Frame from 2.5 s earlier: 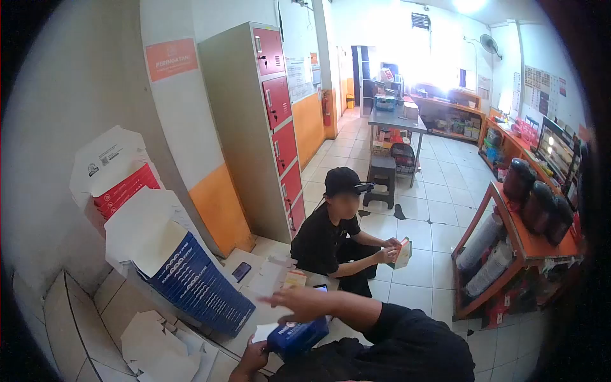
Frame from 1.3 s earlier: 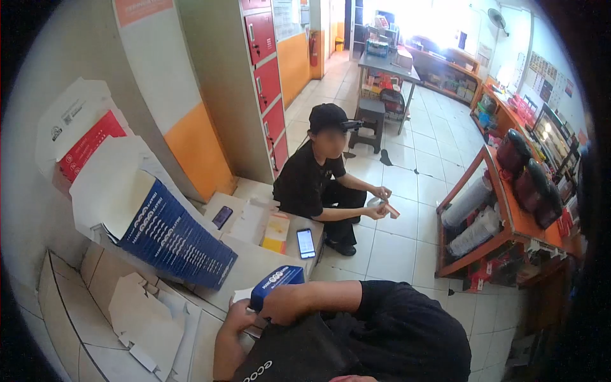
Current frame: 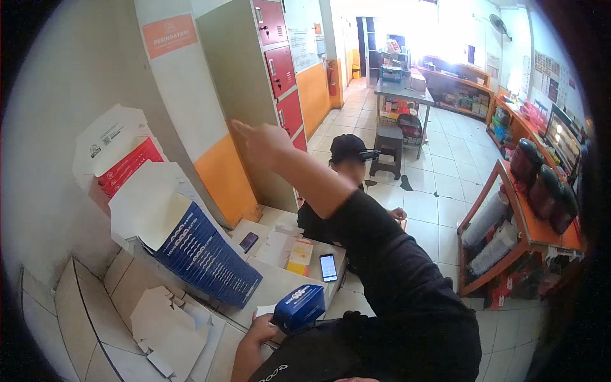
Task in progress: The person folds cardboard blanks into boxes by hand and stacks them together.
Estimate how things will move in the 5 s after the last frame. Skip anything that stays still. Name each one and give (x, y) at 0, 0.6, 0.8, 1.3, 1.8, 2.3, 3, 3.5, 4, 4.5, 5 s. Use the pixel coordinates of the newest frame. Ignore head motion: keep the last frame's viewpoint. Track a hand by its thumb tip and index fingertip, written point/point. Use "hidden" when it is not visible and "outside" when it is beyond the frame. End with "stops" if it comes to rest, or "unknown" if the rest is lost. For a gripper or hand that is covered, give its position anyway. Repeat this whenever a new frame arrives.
blue cardboard box: (298, 308) (298, 307) (300, 307) (298, 311) (298, 310) (299, 308) (299, 310) (284, 317) (297, 311) stops
right hand: (247, 139)/(238, 116) (281, 230)/(280, 190) (265, 206)/(258, 157) (196, 170)/(190, 125) (197, 176)/(189, 135) (263, 216)/(298, 180) (274, 224)/(300, 188) (203, 285)/(180, 252) (247, 229)/(264, 190) (262, 240)/(270, 210) (336, 214)/(341, 197)

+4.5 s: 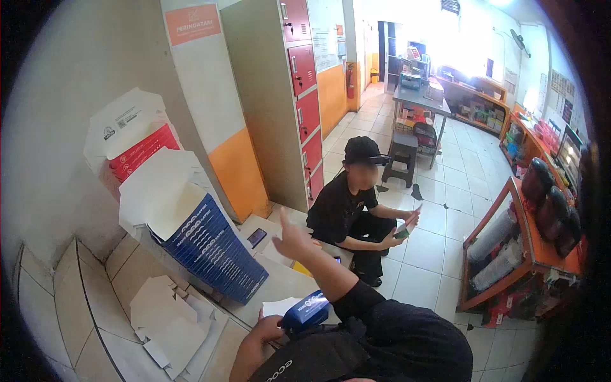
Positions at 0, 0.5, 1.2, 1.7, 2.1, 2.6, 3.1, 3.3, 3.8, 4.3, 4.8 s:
blue cardboard box: (304, 311) (306, 312) (306, 311) (306, 311) (306, 310) (307, 312) (306, 312) (307, 312) (307, 312) (307, 300) (305, 307)
left hand: (287, 331)/(287, 324) (286, 331)/(286, 323) (289, 331)/(285, 325) (285, 333)/(287, 325) (285, 331)/(286, 324) (285, 332)/(286, 325) (286, 331)/(285, 324) (285, 330)/(285, 324) (286, 331)/(284, 326) (284, 318)/(286, 313) (244, 285)/(242, 257)
right hand: (276, 238)/(287, 208) (354, 218)/(360, 201) (353, 249)/(343, 232) (479, 147)/(480, 121) (492, 192)/(492, 174) (497, 139)/(502, 115) (568, 222)/(567, 198) (534, 194)/(542, 197) (458, 197)/(485, 192) (441, 233)/(453, 228) (316, 323)/(324, 315)

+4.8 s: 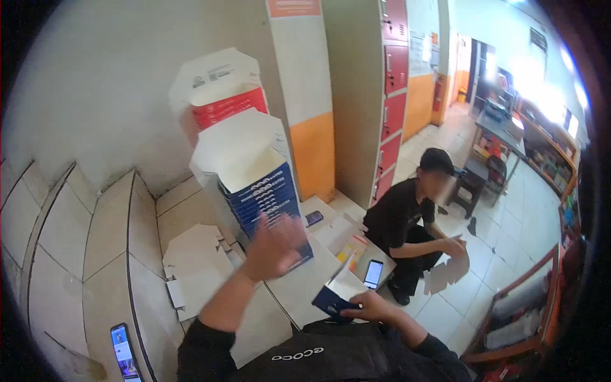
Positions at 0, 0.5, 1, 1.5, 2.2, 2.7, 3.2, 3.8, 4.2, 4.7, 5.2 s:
blue cardboard box: (340, 295) (358, 287) (374, 198) (266, 165) (263, 178) (266, 183) (277, 184) (277, 194) (270, 192) (276, 186) (251, 169)
stack of blue boxes: (263, 205) (284, 227) (301, 243) (296, 244) (293, 244) (293, 249) (296, 241) (297, 244) (297, 241) (299, 234) (273, 215)
left hand: (295, 255)/(304, 228) (256, 219)/(262, 215) (282, 241)/(295, 235) (274, 228)/(287, 219) (278, 228)/(278, 221) (280, 227)/(284, 222) (274, 229)/(274, 225) (274, 237)/(274, 236) (290, 244)/(274, 219) (295, 223)/(282, 228) (247, 200)/(237, 200)
right hand: (343, 314)/(353, 310) (362, 300)/(366, 297) (396, 207)/(393, 207) (270, 194)/(282, 184) (280, 199)/(287, 189) (293, 216)/(292, 211) (279, 151)/(278, 144) (293, 172)/(281, 162) (289, 170)/(289, 153) (323, 242)/(311, 252) (297, 243)/(282, 246)

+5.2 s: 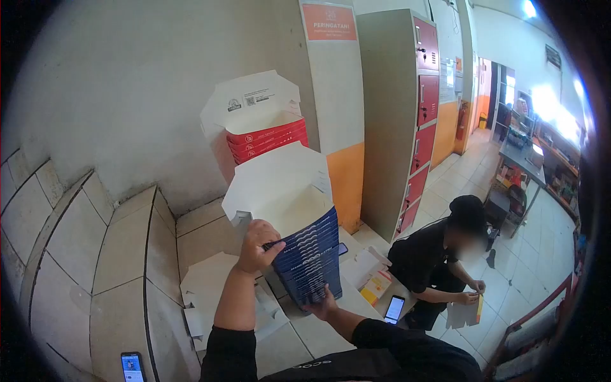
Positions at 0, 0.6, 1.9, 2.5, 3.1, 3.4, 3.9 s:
blue cardboard box: (207, 291) (207, 291) (252, 324) (251, 316) (250, 319) (250, 320) (258, 318)
left hand: (287, 246)/(276, 245) (249, 282)/(229, 263) (251, 337)/(245, 326) (255, 326)/(245, 316) (251, 328)/(245, 320) (253, 327)/(246, 320) (261, 327)/(254, 323)
right hand: (327, 282)/(310, 284) (318, 316)/(303, 320) (339, 317)/(338, 312) (413, 290)/(410, 289) (391, 361)/(389, 363) (386, 371)/(385, 370) (420, 322)/(417, 325)

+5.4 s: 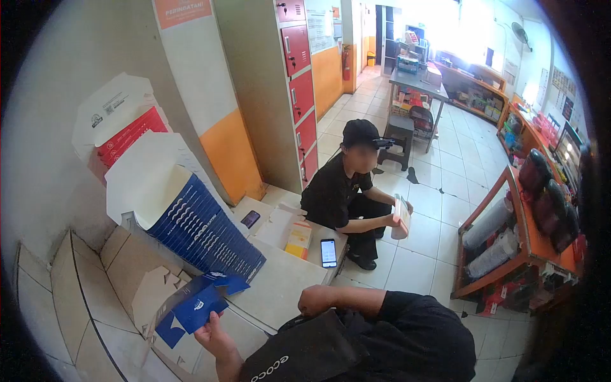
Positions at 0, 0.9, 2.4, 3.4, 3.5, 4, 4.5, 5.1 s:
blue cardboard box: (196, 305) (211, 300) (220, 320) (179, 329) (149, 334) (171, 339) (178, 328) (182, 331)
left hand: (212, 313)/(201, 304) (226, 309)/(208, 297) (257, 353)/(256, 336) (203, 380)/(178, 356) (169, 378)/(154, 361) (189, 341)/(174, 335) (194, 329)/(190, 322) (224, 321)/(215, 318)
right hand: (306, 315)/(308, 311) (263, 299)/(251, 291) (218, 310)/(212, 305) (206, 266)/(198, 272) (193, 301)/(184, 291) (215, 320)/(200, 304) (221, 304)/(217, 302) (223, 324)/(213, 319)

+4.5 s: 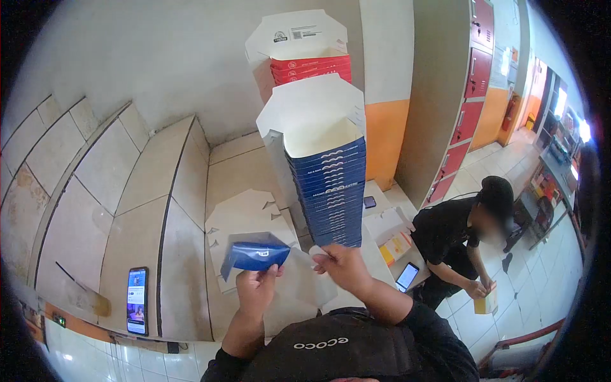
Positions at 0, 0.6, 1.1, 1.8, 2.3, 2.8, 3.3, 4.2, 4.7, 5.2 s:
blue cardboard box: (260, 256) (262, 261) (331, 280) (334, 278) (337, 273) (316, 267) (310, 263) (315, 272) (243, 245) (283, 259)
left hand: (274, 267)/(275, 259) (305, 277)/(300, 270) (308, 320)/(312, 306) (295, 322)/(301, 309) (308, 318)/(312, 298) (293, 285)/(300, 265) (288, 288)/(298, 266) unknown
right hand: (317, 262)/(314, 258) (305, 280)/(301, 270) (303, 301)/(298, 291) (299, 296)/(301, 290) (308, 319)/(295, 306) (304, 289)/(301, 259) (305, 293)/(301, 268) (306, 306)/(306, 285) (521, 327)/(515, 329) (336, 283)/(348, 262)

